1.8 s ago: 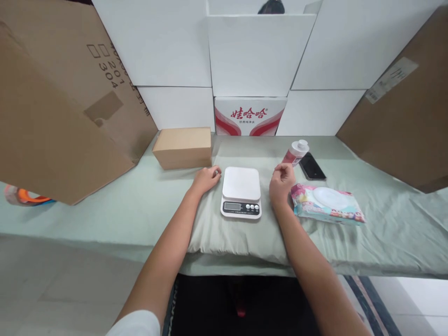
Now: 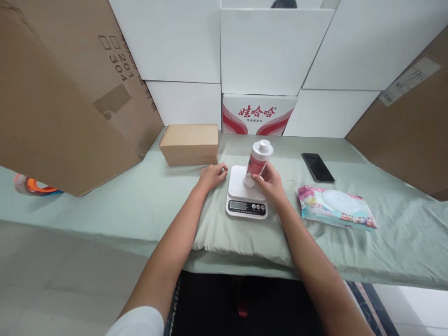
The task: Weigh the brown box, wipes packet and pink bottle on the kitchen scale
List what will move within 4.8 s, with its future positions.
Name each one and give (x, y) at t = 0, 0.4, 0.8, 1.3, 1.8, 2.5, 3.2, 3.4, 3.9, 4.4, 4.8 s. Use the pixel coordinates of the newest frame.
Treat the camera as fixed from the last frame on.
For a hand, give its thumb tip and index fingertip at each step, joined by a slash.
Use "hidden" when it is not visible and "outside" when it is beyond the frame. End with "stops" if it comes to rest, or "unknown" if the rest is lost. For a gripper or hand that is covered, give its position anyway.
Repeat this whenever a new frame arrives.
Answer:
pink bottle with white cap: (257, 163) (257, 165) (257, 163) (298, 154) (299, 155) stops
colorful wipes packet: (337, 206) (337, 206) (337, 206) (337, 206) (337, 206) (337, 206) (302, 188) (260, 170) (252, 171) stops
left hand: (224, 173)/(226, 172) (223, 173)/(227, 172) (223, 173)/(227, 173) (223, 173)/(226, 172) (223, 172)/(227, 172) (303, 212)/(298, 188) (296, 208)/(280, 165) (257, 188)/(246, 155) (238, 182)/(230, 154) (236, 184)/(228, 154) (243, 186)/(234, 156)
right hand: (250, 175)/(252, 163) (262, 172)/(268, 153) (250, 176)/(255, 165) (284, 162)/(295, 155) unknown

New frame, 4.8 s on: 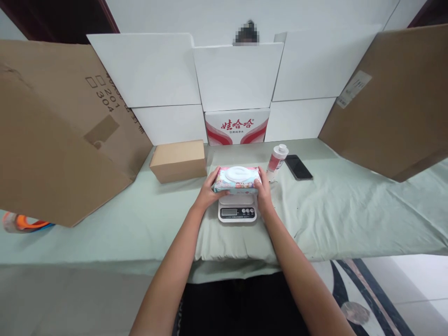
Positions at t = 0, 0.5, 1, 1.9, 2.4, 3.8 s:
colorful wipes packet: (237, 179) (311, 202) (317, 197) stops
small brown cardboard box: (179, 161) (179, 161) (179, 161) (197, 146) (238, 174) (242, 173)
left hand: (231, 193)/(220, 166) (310, 219)/(290, 182) (261, 197)/(251, 174) (170, 173)/(173, 162) (201, 189)/(204, 181) (182, 175)/(187, 179)
right hand: (255, 177)/(257, 166) (340, 200)/(328, 189) unknown

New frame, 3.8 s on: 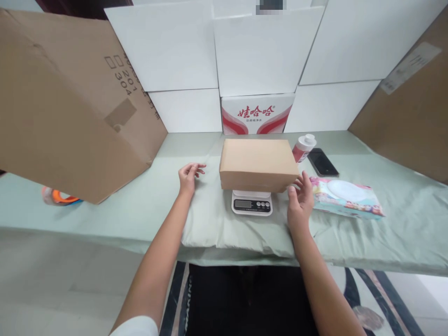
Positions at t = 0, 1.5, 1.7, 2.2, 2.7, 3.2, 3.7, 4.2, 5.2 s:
pink bottle with white cap: (302, 149) (302, 149) (302, 149) (302, 149) (302, 149) (289, 151) (259, 159) (259, 160) (300, 154)
small brown cardboard box: (258, 164) (258, 164) (255, 161) (191, 162) stops
left hand: (197, 163)/(201, 168) (214, 169)/(218, 171) (214, 180)/(217, 168) (163, 178)/(162, 170) (214, 208)/(221, 208) (298, 317)/(298, 323) (303, 335)/(296, 331) (298, 272)/(306, 275) (299, 322)/(298, 326)
right hand: (290, 187)/(302, 171) (293, 189)/(301, 172) (282, 189)/(295, 168) (208, 174)/(215, 157) (308, 164)/(317, 155) (279, 156)/(287, 152) (253, 167)/(256, 160) (262, 166)/(265, 151) (288, 161)/(306, 151)

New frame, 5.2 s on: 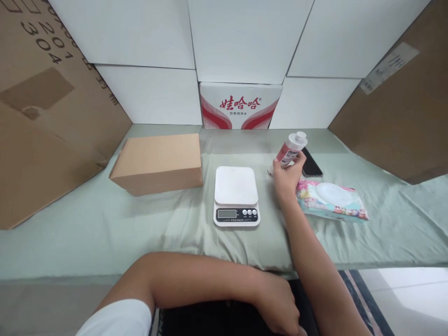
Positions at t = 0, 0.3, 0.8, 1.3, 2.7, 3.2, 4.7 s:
colorful wipes packet: (332, 200) (332, 200) (332, 200) (255, 168) (239, 173) (242, 174) (342, 208)
left hand: outside (309, 286)/(310, 282) (319, 219)/(308, 176) (251, 184)/(227, 145) (230, 187)/(213, 154) (233, 191)/(217, 155) (113, 176)/(121, 168)
right hand: (276, 161)/(294, 150) (308, 180)/(342, 162) (362, 201)/(348, 190) unknown

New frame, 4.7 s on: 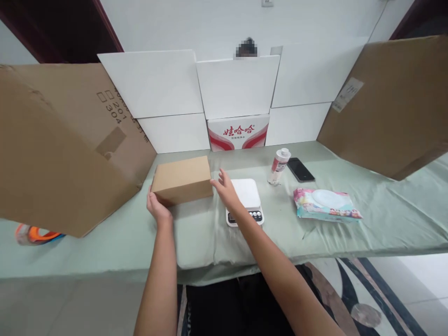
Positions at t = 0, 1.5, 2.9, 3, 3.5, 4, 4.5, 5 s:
pink bottle with white cap: (279, 166) (279, 166) (278, 166) (278, 164) (248, 175) (242, 176) (252, 171) (285, 165)
small brown cardboard box: (182, 180) (244, 178) (165, 184) stops
left hand: (152, 193)/(155, 187) (216, 202)/(211, 184) (181, 197)/(172, 183) (193, 198)/(190, 186) (210, 203)/(211, 205) stops
right hand: (210, 180)/(218, 168) (270, 193)/(280, 177) (274, 169)/(285, 160) (270, 170)/(277, 164) (240, 184)/(245, 177) (239, 186)/(242, 171) (246, 181)/(249, 176) (277, 171)/(287, 165)

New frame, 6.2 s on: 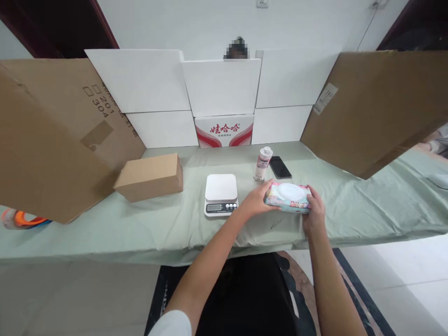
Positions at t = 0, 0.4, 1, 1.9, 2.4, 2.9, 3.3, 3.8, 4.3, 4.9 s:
colorful wipes packet: (288, 197) (228, 175) (220, 179) (220, 180) (223, 185) (274, 189) (289, 194) stops
small brown cardboard box: (150, 176) (150, 176) (150, 176) (150, 176) (150, 176) (150, 176) (150, 176) (150, 176) (149, 171) (216, 167)
left hand: (282, 212)/(273, 178) (225, 189)/(215, 163) (210, 189)/(204, 169) (211, 194)/(203, 168) (218, 198)/(209, 172) (268, 196)/(259, 172) (279, 203)/(278, 181) (114, 193)/(102, 186) unknown
right hand: (305, 193)/(305, 185) (243, 170)/(246, 163) (234, 178)/(235, 168) (235, 178)/(238, 168) (240, 181)/(242, 172) (295, 177)/(288, 178) (305, 188)/(304, 184) (201, 188)/(202, 174) (170, 189)/(182, 165) (238, 179)/(241, 167)

